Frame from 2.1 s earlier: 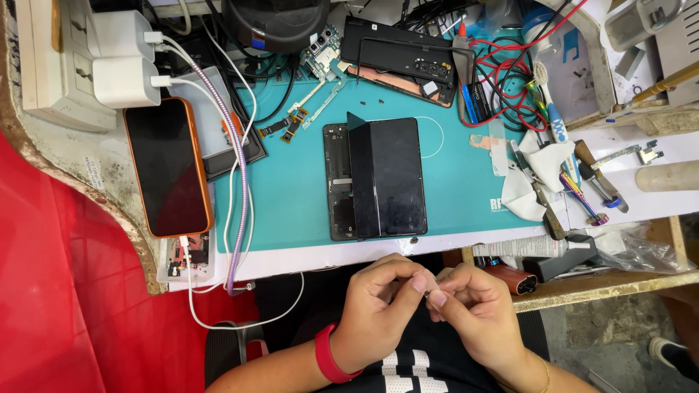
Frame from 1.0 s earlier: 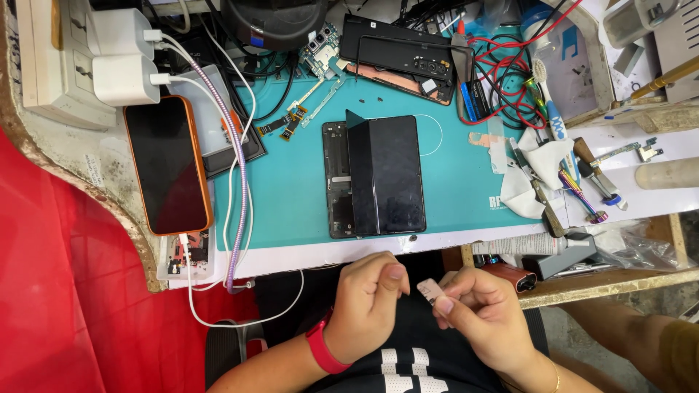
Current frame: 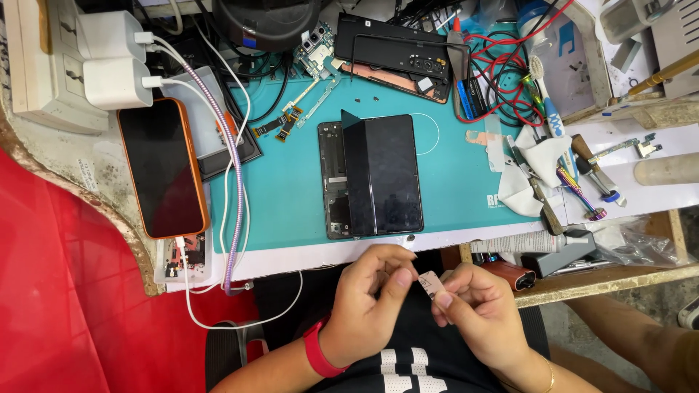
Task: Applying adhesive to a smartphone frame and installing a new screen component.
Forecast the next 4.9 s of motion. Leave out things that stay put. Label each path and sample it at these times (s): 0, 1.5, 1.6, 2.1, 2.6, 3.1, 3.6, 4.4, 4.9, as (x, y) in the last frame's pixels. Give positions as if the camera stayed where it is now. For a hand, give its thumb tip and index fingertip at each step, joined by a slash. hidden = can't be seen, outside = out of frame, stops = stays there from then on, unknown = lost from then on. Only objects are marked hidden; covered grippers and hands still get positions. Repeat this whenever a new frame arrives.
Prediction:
thin pink plastic film strip: (433, 285) (424, 284) (423, 287) (451, 247) (430, 252) (440, 218) (451, 205) (456, 191) (453, 189)
left hand: (408, 271)/(413, 258) (413, 271)/(412, 281) (409, 273)/(405, 286) (366, 264)/(364, 263) (389, 264)/(389, 275) (336, 232)/(316, 193) (356, 254)/(342, 212) (383, 234)/(373, 211) (383, 232)/(372, 213)
right hand: (440, 294)/(447, 297) (430, 296)/(435, 298) (428, 300)/(435, 303) (455, 255)/(453, 251) (437, 253)/(435, 262) (442, 220)/(444, 235) (453, 207)/(453, 212) (462, 194)/(467, 204) (461, 194)/(462, 203)

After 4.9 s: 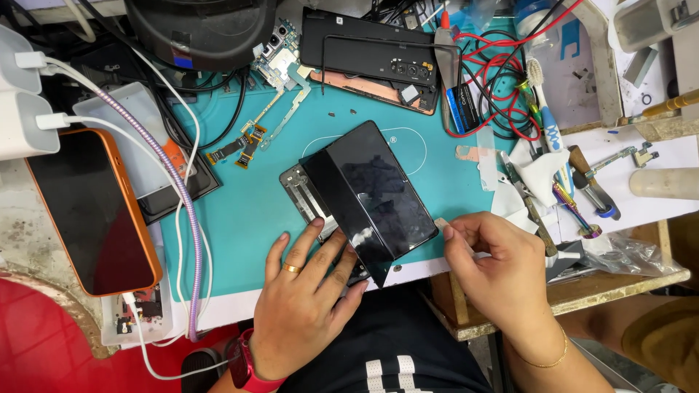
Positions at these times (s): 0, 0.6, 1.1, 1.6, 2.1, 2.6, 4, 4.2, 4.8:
thin pink plastic film strip: (442, 225) (442, 223) (440, 220) (439, 218) (442, 264) (442, 264) (442, 264) (442, 264) (437, 259)
translucent needle-tip squeeze bottle: (665, 183) (665, 183) (665, 183) (665, 183) (665, 183) (686, 213) outside outside (657, 187)
left hand: (366, 280)/(353, 257) (366, 278)/(353, 253) (365, 277)/(354, 252) (363, 277)/(351, 249) (334, 277)/(335, 260) (340, 282)/(339, 260) (370, 292)/(339, 234) (376, 290)/(341, 230) (382, 281)/(334, 225)
right hand: (451, 230)/(452, 239) (446, 228)/(447, 233) (442, 221)/(451, 244) (441, 217)/(439, 238) outside/(694, 227) (673, 209)/(687, 191) (693, 196)/outside (672, 183)/outside (440, 248)/(440, 270)

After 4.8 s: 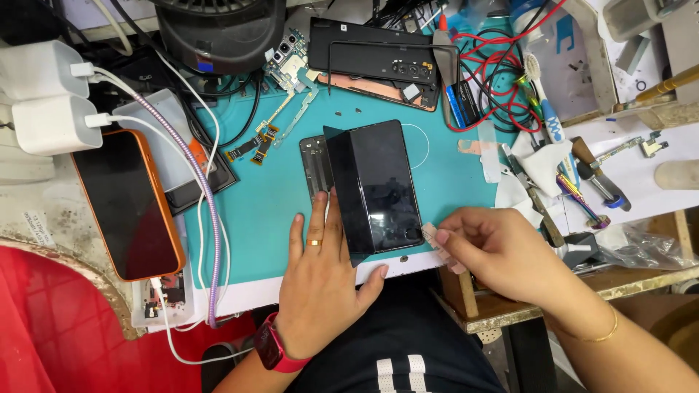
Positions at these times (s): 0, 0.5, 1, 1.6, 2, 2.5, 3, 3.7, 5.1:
thin pink plastic film strip: (439, 245) (435, 239) (431, 233) (427, 228) (427, 228) (425, 226) (425, 223) (423, 220) (437, 208)
right hand: (442, 233)/(442, 255) (426, 228)/(440, 257) (426, 227)/(442, 251) (425, 224)/(433, 247) (425, 227)/(444, 248) (422, 227)/(439, 249) (423, 225)/(442, 250) (420, 223)/(438, 245) (425, 213)/(431, 231)

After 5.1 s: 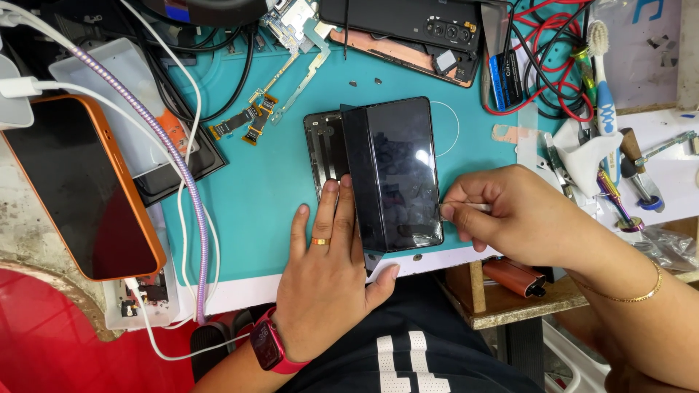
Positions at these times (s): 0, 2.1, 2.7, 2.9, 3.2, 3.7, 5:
thin pink plastic film strip: (464, 206) (475, 203) (475, 203) (475, 203) (475, 203) (475, 203) (461, 186)
translucent needle-tip squeeze bottle: hidden outside (558, 191) (584, 188) outside outside outside
left hand: (400, 263)/(355, 201) (402, 275)/(362, 203) (401, 275)/(367, 202) (402, 274)/(366, 204) (405, 275)/(356, 208) (406, 275)/(353, 214) (403, 268)/(357, 217)
right hand: (449, 211)/(454, 232) (694, 214)/outside (587, 186)/(538, 160) (597, 183)/(572, 162) outside (592, 208)/(610, 178) (444, 194)/(452, 218)

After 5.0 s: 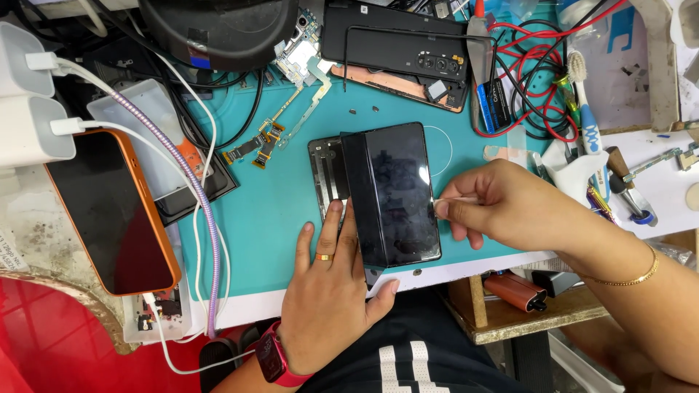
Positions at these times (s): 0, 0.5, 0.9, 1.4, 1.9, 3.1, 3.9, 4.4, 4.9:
black foldable phone with lifted screen: (375, 199) (374, 200) (373, 199) (374, 198) (373, 197) (372, 195) (372, 196) (374, 197) (369, 217)
thin pink plastic film strip: (453, 202) (452, 200) (450, 196) (450, 193) (449, 190) (447, 178) (444, 165) (438, 163) (470, 180)
left hand: (399, 280)/(356, 233) (398, 280)/(362, 223) (397, 278)/(359, 228) (398, 278)/(362, 221) (398, 276)/(364, 219) (397, 276)/(362, 220) (397, 276)/(362, 219) (397, 280)/(357, 229) (331, 285)/(310, 221)
right hand: (438, 210)/(446, 232) (452, 206)/(443, 221) (443, 202)/(442, 216) (440, 199)/(441, 213) (437, 195)/(441, 209) (437, 182)/(439, 199) (432, 167)/(437, 187) (441, 162)/(434, 174) (471, 253)/(463, 217)

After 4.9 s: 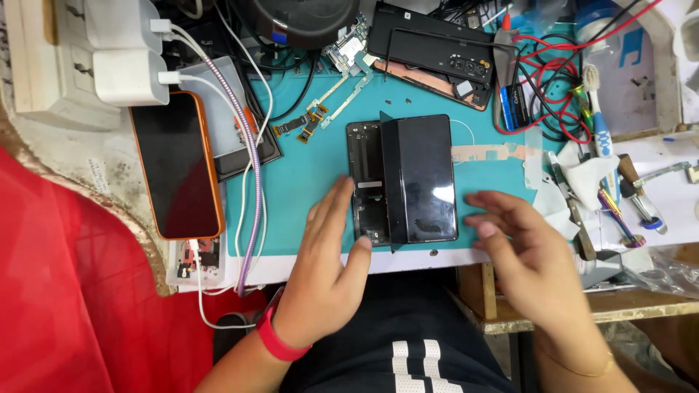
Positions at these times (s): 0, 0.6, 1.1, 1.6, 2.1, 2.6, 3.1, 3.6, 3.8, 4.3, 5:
black foldable phone with lifted screen: (401, 181) (412, 188) (405, 200) (400, 206) (406, 204) stops
thin pink plastic film strip: (488, 153) (488, 153) (488, 153) (473, 185) (476, 187) (473, 183) (474, 179) (478, 171) (477, 171) (478, 179) (483, 173)
left hand: (361, 238)/(349, 180) (367, 183)/(336, 144) (362, 162)/(374, 162) (368, 169)/(354, 131) (375, 165)/(377, 137) (372, 164)/(377, 144) stops
right hand: (488, 226)/(482, 196) (477, 252)/(476, 206) (522, 231)/(514, 214) (468, 192)/(456, 199) (468, 192)/(457, 204) (460, 184)/(462, 201) (461, 178)/(462, 195) (464, 169)/(465, 189) (464, 167)/(464, 187) (462, 177)/(464, 190) (483, 169)/(475, 164)

